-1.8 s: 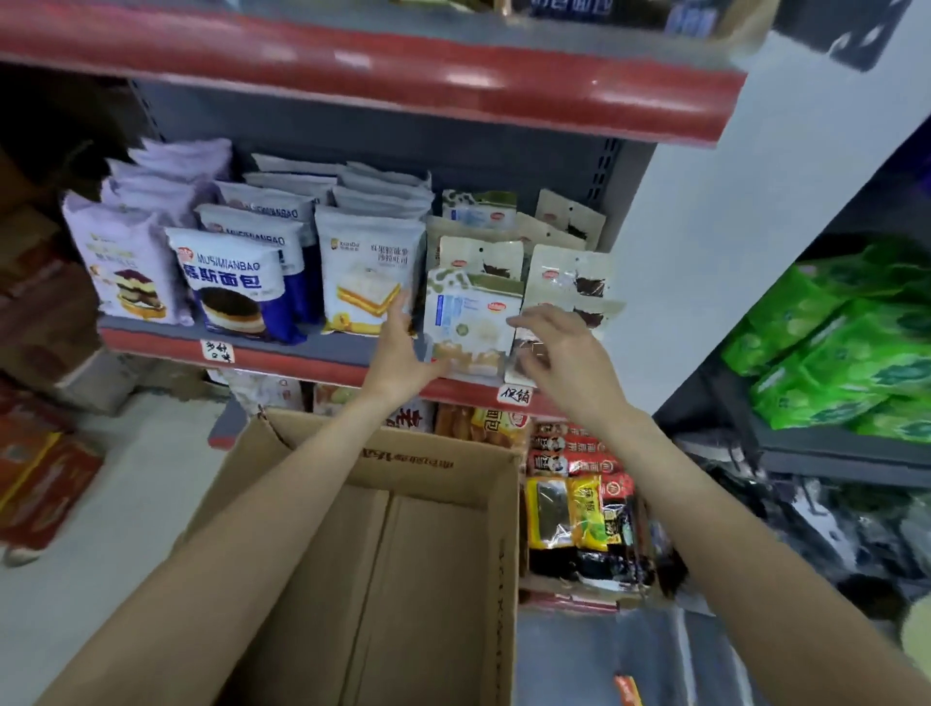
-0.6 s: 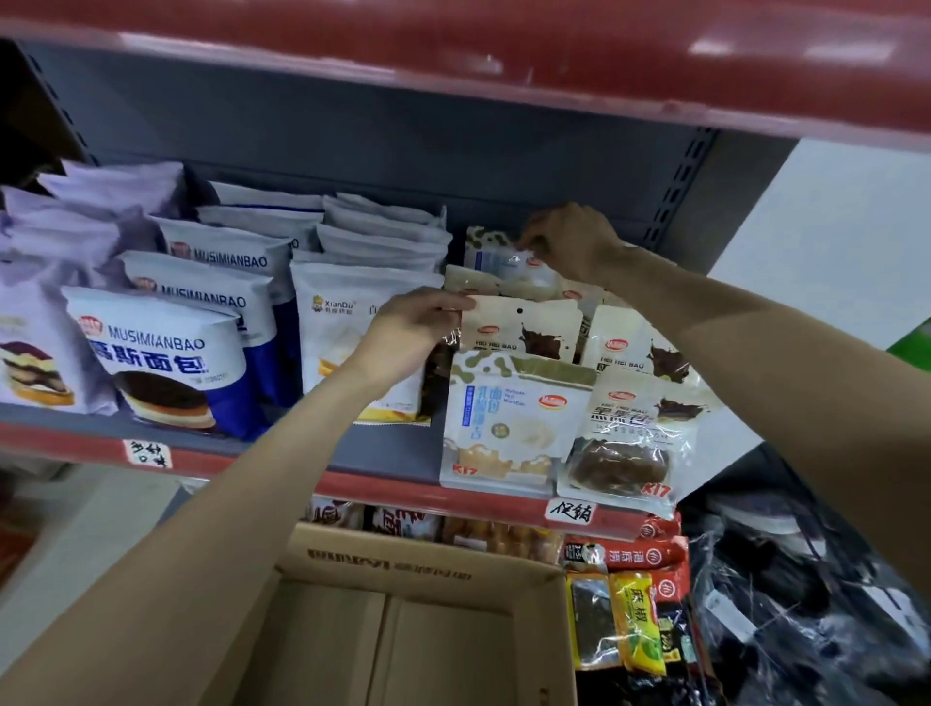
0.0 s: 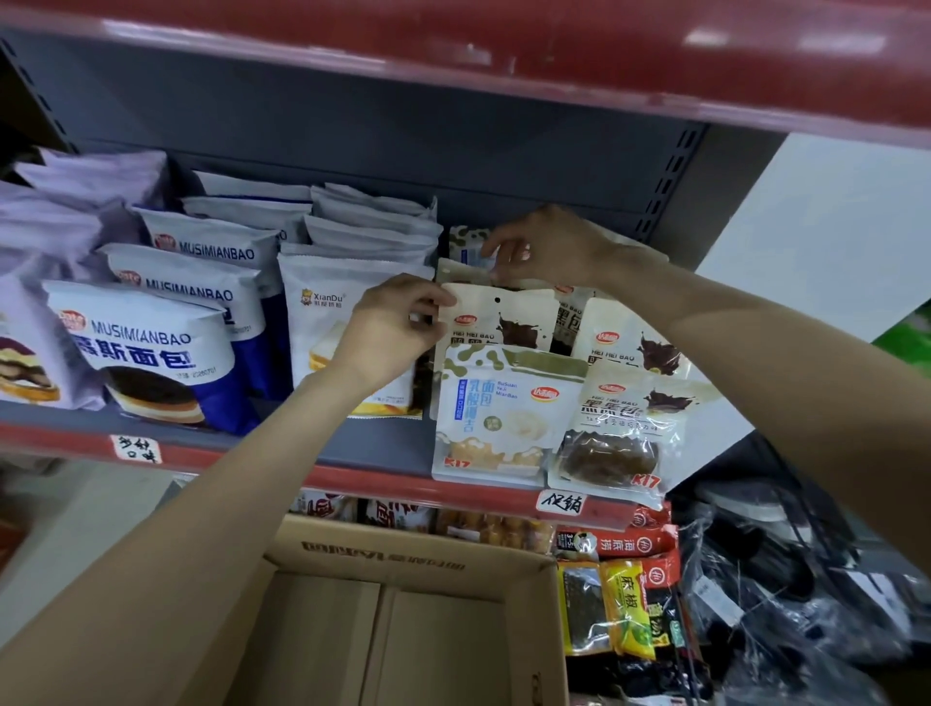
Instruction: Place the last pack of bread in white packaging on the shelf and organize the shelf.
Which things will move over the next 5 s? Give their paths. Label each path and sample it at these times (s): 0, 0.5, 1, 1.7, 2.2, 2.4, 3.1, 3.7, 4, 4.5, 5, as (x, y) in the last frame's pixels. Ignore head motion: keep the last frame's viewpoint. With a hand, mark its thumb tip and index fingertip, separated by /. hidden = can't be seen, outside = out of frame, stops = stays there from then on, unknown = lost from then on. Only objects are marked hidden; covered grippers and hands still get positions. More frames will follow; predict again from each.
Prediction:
white bread pack with blue label: (503, 416) (503, 416) (503, 416) (502, 412) (488, 404) (495, 400) (479, 377) (483, 376) (480, 376) (488, 388) (484, 395)
cream chocolate bread pack: hidden hidden (615, 251) (596, 253) (607, 249) stops
left hand: (441, 325)/(450, 303) (452, 355)/(457, 302) (439, 344)/(454, 303) (485, 387)/(490, 332) (489, 446)/(415, 322) (493, 438)/(434, 328) (461, 412)/(436, 334) (463, 408)/(438, 343) (455, 408)/(435, 345) (462, 418)/(438, 344) (593, 484)/(558, 419)
right hand: (489, 272)/(487, 257) (513, 268)/(497, 253) (570, 240)/(565, 230) (631, 274)/(610, 270) (539, 320)/(527, 284) (526, 421)/(537, 346) (482, 454)/(485, 389) (491, 441)/(487, 390) (485, 444)/(486, 401) (488, 465)/(478, 410) (627, 484)/(694, 426)

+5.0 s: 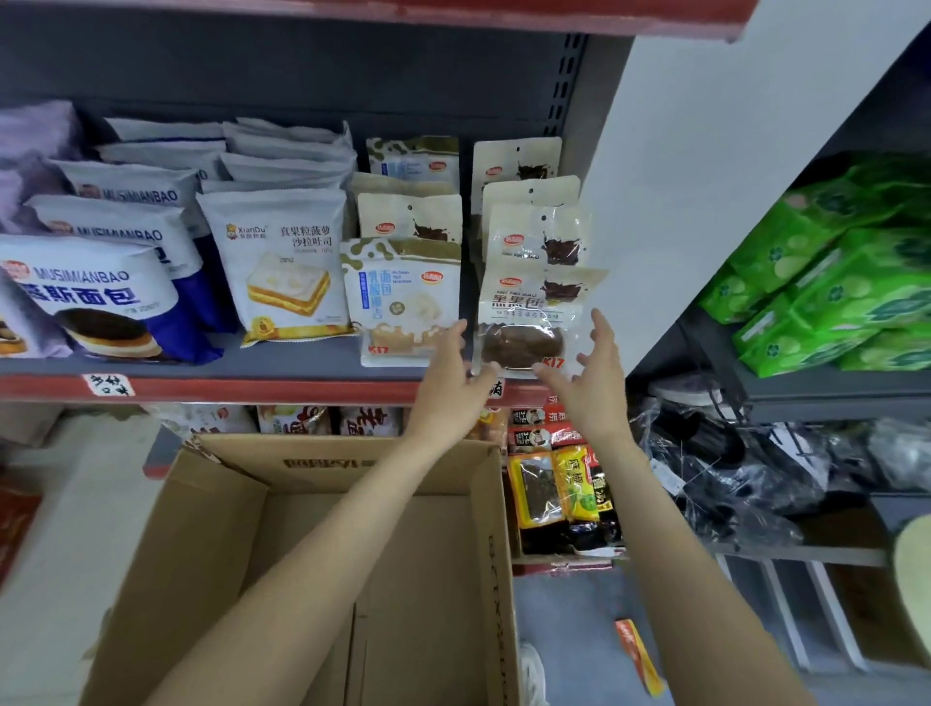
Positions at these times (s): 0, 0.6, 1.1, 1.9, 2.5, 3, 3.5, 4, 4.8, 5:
left hand: (499, 364)/(471, 317) (502, 361)/(470, 314) (518, 310)/(517, 257) (516, 365)/(533, 306) (510, 357)/(527, 329) (502, 358)/(468, 302) (516, 337)/(472, 290) (531, 322)/(489, 286) (532, 340)/(491, 297) (483, 391)/(469, 355)
right hand: (534, 364)/(590, 311) (563, 339)/(590, 280) (553, 263)/(557, 256) (560, 265)/(556, 258) (550, 254)/(546, 251) (545, 367)/(541, 312) (563, 337)/(575, 281) (556, 318)/(560, 262) (556, 346)/(581, 286) (567, 358)/(604, 307)

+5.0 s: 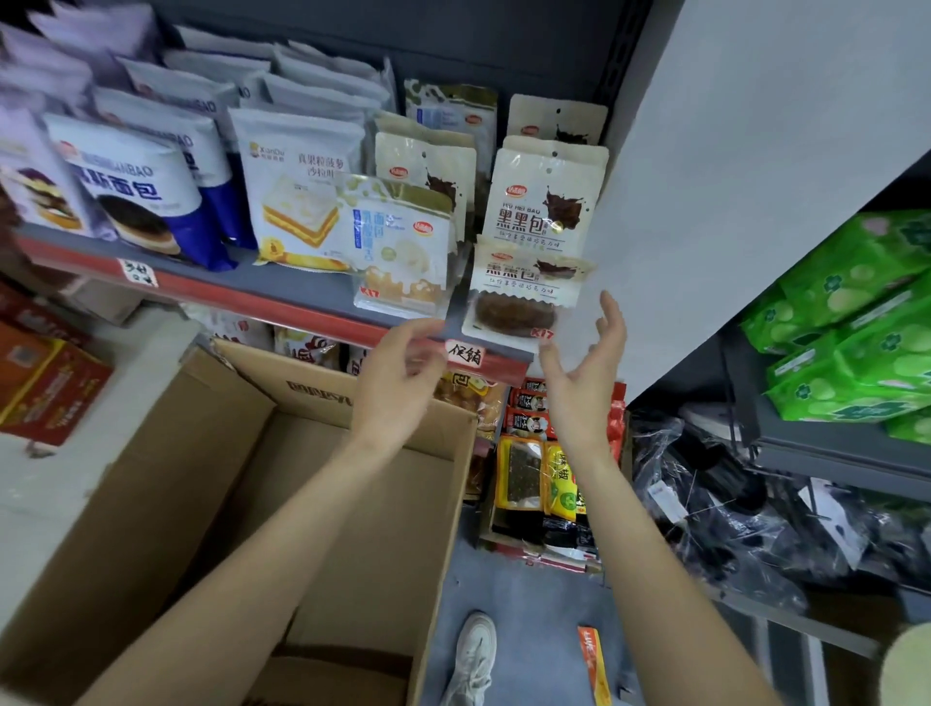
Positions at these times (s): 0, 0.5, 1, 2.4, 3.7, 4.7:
white bread pack with blue label: (400, 249) (396, 242) (389, 247) (318, 364) hidden hidden
open cardboard box: (276, 531) (276, 531) (276, 531) (210, 590) outside (32, 57)
left hand: (445, 350)/(441, 312) (382, 295)/(393, 255) (369, 298)/(385, 270) outside outside outside
right hand: (544, 339)/(598, 295) (505, 323)/(535, 268) (500, 344)/(526, 287) outside outside outside/(6, 141)

